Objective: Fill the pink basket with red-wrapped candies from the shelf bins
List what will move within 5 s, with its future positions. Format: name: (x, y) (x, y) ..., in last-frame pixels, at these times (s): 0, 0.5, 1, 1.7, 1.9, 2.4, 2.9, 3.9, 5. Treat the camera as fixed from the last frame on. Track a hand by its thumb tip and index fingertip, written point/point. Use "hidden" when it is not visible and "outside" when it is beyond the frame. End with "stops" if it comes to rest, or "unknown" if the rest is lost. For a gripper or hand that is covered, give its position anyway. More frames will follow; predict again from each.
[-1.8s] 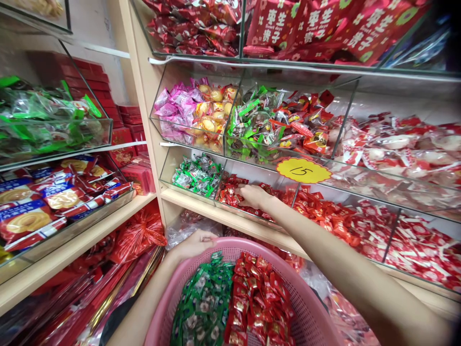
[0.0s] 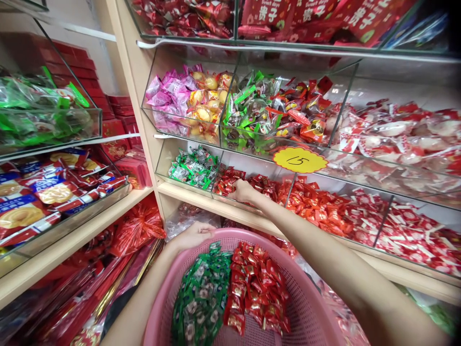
pink plastic basket: (241, 302) (242, 312) (241, 317) (242, 318) stops
handful of red-wrapped candies: (238, 191) (254, 220) (242, 293) (233, 304) (232, 305) (236, 299) hidden hidden hidden
right hand: (230, 197)/(233, 194) (253, 228)/(253, 228) (247, 327)/(241, 307) (239, 313)/(232, 305) (238, 314)/(232, 305) (239, 310)/(235, 300) (239, 314)/(241, 300) (228, 303)/(232, 283) (285, 307)/(283, 298)

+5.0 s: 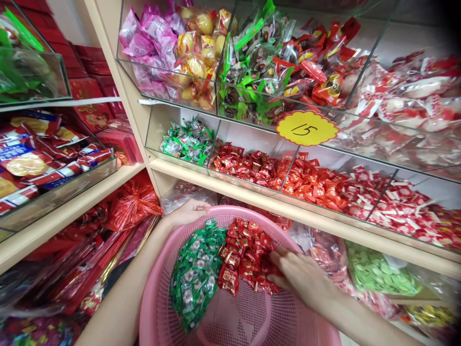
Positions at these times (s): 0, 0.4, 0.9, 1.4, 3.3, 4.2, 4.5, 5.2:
pink plastic basket: (236, 284) (236, 282) (236, 282) (236, 282) (229, 244) (228, 254) (230, 258) (232, 266)
right hand: (275, 272)/(274, 264) (221, 259)/(227, 246) (225, 257)/(228, 248) (242, 260)/(239, 254) outside (455, 140)/(447, 124) (275, 163)/(267, 164) (255, 167)/(252, 160)

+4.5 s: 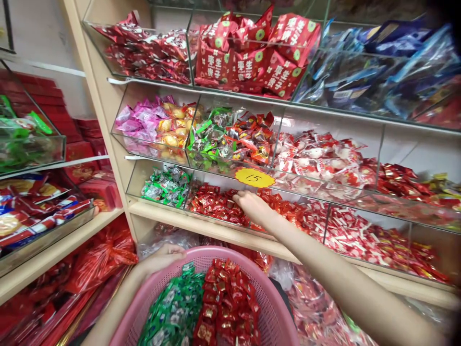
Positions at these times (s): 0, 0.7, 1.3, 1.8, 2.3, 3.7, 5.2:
pink plastic basket: (207, 310) (208, 319) (207, 320) (205, 303) (206, 316) stops
small red-and-white wrapped candy: hidden hidden (226, 214) (442, 174) hidden hidden hidden
right hand: (241, 204)/(237, 205) (230, 206)/(227, 200) (232, 215)/(230, 213) outside unknown

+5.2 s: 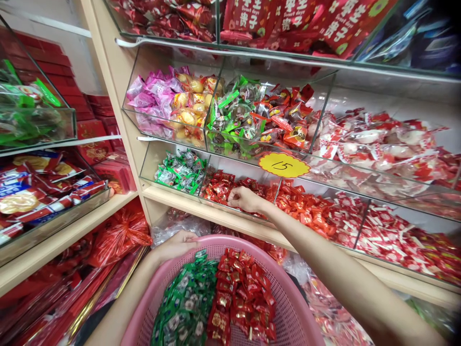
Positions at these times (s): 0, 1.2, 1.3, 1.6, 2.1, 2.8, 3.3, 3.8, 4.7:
pink plastic basket: (223, 306) (222, 306) (222, 306) (221, 310) (224, 318) (224, 327) (224, 327) (224, 327) (224, 323)
handful of red-wrapped candies: hidden hidden hidden hidden (230, 198) (234, 276) (225, 285) (231, 273) hidden
right hand: (230, 204)/(231, 204) (224, 189)/(225, 199) (224, 188)/(227, 201) (220, 202)/(222, 200) (223, 204)/(223, 200) (237, 286)/(228, 281) (227, 295)/(221, 294) (233, 284)/(226, 275) (225, 287)/(225, 276)

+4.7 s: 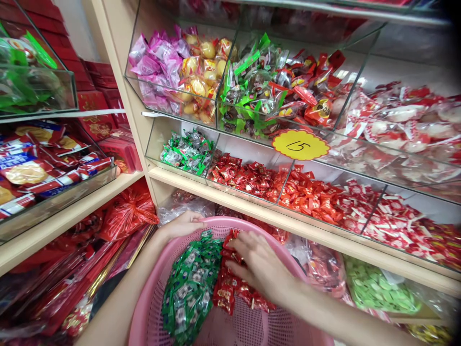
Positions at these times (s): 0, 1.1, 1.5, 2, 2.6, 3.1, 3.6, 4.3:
pink plastic basket: (229, 292) (229, 281) (230, 281) (229, 281) (229, 282) (229, 285) (230, 289) (229, 291)
handful of red-wrapped candies: hidden hidden hidden hidden hidden (235, 178) (242, 235) (243, 252)
right hand: (232, 262)/(232, 252) (238, 177)/(236, 173) (239, 169)/(239, 170) (235, 177)/(239, 174) (234, 185)/(226, 180) (232, 187)/(228, 180) (243, 239)/(235, 224) (242, 271)/(235, 259)

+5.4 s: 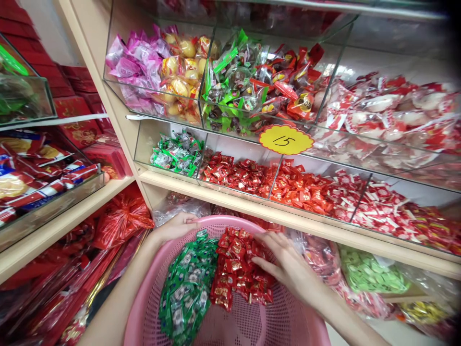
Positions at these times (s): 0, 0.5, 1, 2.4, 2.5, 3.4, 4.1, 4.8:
pink plastic basket: (225, 290) (232, 294) (277, 332) (290, 299) (290, 298) (289, 284) (285, 262) (279, 267)
left hand: (204, 226)/(205, 228) (211, 229)/(212, 230) (235, 244)/(226, 248) unknown

